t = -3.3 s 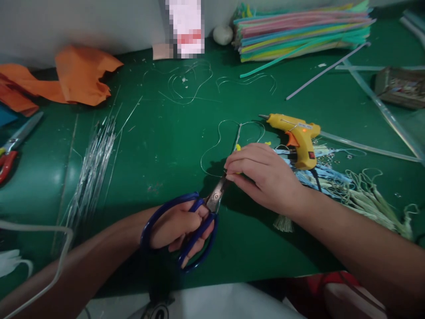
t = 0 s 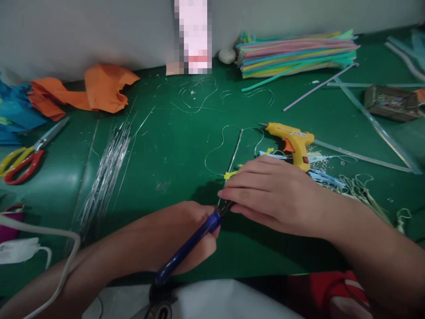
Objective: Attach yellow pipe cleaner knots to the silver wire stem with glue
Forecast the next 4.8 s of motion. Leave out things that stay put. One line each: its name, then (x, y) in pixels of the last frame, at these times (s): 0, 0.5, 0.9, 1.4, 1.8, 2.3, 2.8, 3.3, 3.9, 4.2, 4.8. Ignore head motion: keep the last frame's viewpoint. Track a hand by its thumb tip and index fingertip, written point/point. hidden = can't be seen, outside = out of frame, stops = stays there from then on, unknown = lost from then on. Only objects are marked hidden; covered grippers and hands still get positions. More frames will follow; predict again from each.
blue-handled scissors: hidden hidden (205, 227) (207, 219) (207, 222) (205, 214) (212, 169) (213, 173) (215, 177) (217, 178) (190, 158)
right hand: (234, 204)/(222, 198) (234, 207)/(229, 209) (236, 214)/(234, 218) (236, 211)/(231, 216) (234, 213)/(229, 216) (236, 207)/(228, 209) (230, 176)/(232, 188) (229, 185)/(227, 196) (226, 192)/(231, 203) (229, 194)/(237, 207) (255, 165)/(251, 155)

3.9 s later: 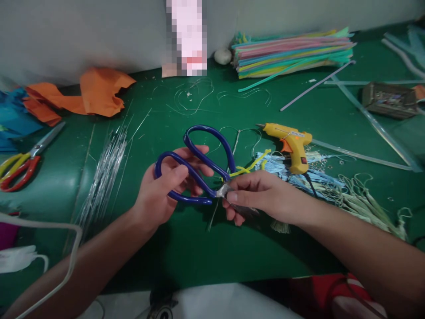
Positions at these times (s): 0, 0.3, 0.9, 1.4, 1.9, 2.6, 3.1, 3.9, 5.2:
blue-handled scissors: (211, 182) (213, 183) (187, 161) (182, 166) (166, 163) (166, 169) (171, 173) (171, 166) (209, 208)
bent yellow pipe cleaner piece: (260, 158) (260, 158) (255, 164) (255, 156) (253, 150) stops
wavy yellow pipe cleaner piece: (242, 170) (242, 170) (242, 170) (241, 171) (244, 168) (239, 171) (238, 179) (246, 174) (242, 171)
left hand: (189, 164)/(205, 152) (193, 169)/(209, 154) (152, 144)/(168, 136) (153, 148)/(169, 140) (136, 138)/(151, 139) (155, 148)/(154, 140) (160, 170)/(176, 163) (175, 191)/(181, 187) (200, 229)/(224, 237)
right hand: (222, 197)/(228, 208) (225, 200)/(234, 212) (253, 167)/(248, 157) (264, 156)/(260, 155) (244, 167)/(239, 158) (244, 172)/(242, 171) (244, 178)/(245, 180) (256, 174)/(256, 174) (250, 167)/(251, 174)

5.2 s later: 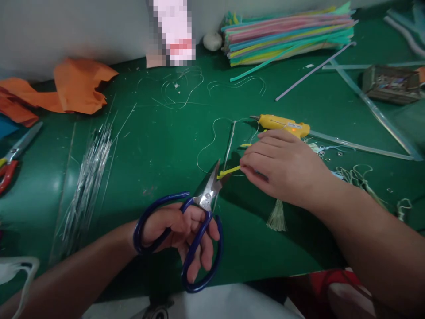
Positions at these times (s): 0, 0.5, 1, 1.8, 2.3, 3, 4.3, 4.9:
blue-handled scissors: (199, 211) (206, 210) (208, 208) (205, 208) (204, 209) (205, 209) (203, 209) (207, 213)
silver wire butterfly frame with yellow knot: (224, 164) (223, 164) (217, 165) (216, 165) (216, 164) (218, 163) (219, 163) (214, 169)
wavy yellow pipe cleaner piece: (234, 169) (234, 170) (231, 173) (228, 174) stops
left hand: (189, 234)/(215, 242) (196, 239)/(222, 241) (202, 238)/(222, 235) (202, 237)/(210, 234) (201, 235)/(207, 235) (204, 234)/(213, 238) (197, 236)/(205, 239) (204, 244)/(227, 246)
right hand: (243, 164)/(245, 171) (240, 166)/(244, 172) (236, 170)/(238, 173) (233, 172)/(233, 174) (232, 172)/(231, 174) (234, 168)/(231, 173) stops

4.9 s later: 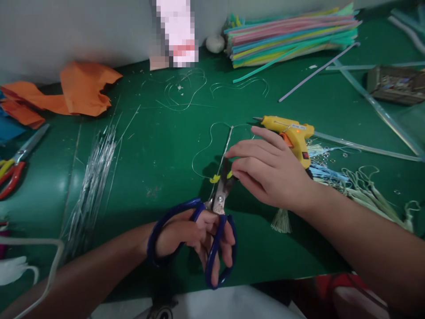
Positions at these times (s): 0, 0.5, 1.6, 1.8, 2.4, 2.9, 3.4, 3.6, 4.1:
blue-handled scissors: (211, 214) hidden (140, 148) (142, 147) (162, 154) (185, 170) (190, 174) (191, 174) (193, 179)
wavy yellow pipe cleaner piece: (230, 175) (266, 136) (264, 149) stops
right hand: (237, 169)/(233, 173) (268, 135)/(266, 137) (229, 196)/(233, 194) (230, 198)/(229, 198) (217, 197)/(218, 201) (207, 169)/(208, 175) (212, 175)/(209, 177) (214, 173)/(206, 174) (215, 181)/(221, 185)

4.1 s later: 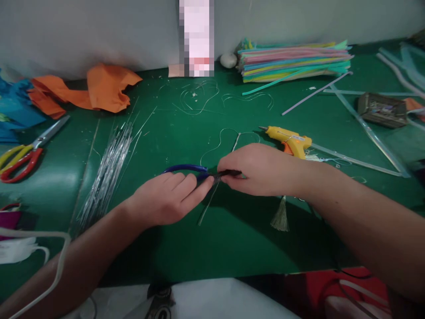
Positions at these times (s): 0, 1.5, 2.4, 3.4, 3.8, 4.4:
blue-handled scissors: (206, 174) (208, 168) (206, 173) (175, 135) (163, 142) (166, 148)
left hand: (196, 190)/(211, 180) (214, 183)/(204, 172) (210, 188)/(201, 180) (181, 144)/(177, 143) (165, 147)/(155, 129) (221, 188)/(218, 182)
right hand: (225, 177)/(230, 182) (211, 185)/(206, 192) (213, 186)/(211, 196) (260, 138)/(252, 141) (255, 164)/(252, 163) (232, 180)/(228, 181)

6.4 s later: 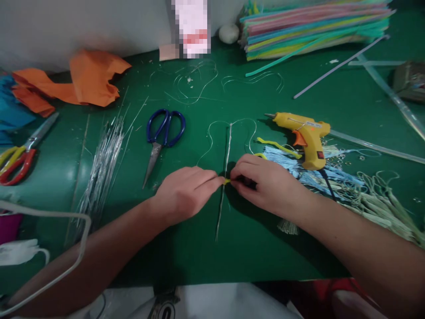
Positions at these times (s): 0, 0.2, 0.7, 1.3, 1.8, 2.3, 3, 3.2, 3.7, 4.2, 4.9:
silver wire butterfly frame with yellow knot: (226, 169) (225, 169) (226, 170) (226, 169) (226, 169) (226, 169) (220, 167) (218, 164) (220, 163) (219, 154) (222, 154)
left hand: (213, 186)/(223, 180) (217, 182)/(221, 176) (215, 181)/(216, 183) (218, 179)/(218, 180) (218, 178)/(219, 179) (220, 180)/(220, 179) (215, 180)/(215, 183) (215, 178)/(215, 181) (214, 179)/(214, 182) (215, 177)/(216, 179) (215, 174)/(219, 173)
right hand: (236, 181)/(233, 184) (237, 181)/(232, 182) (239, 183)/(234, 185) (240, 182)/(235, 183) (241, 182)/(235, 183) (240, 182)/(236, 185) (237, 179)/(230, 172) (236, 179)/(228, 169) (234, 178)/(230, 178) (232, 172)/(233, 172) (234, 171)/(235, 169)

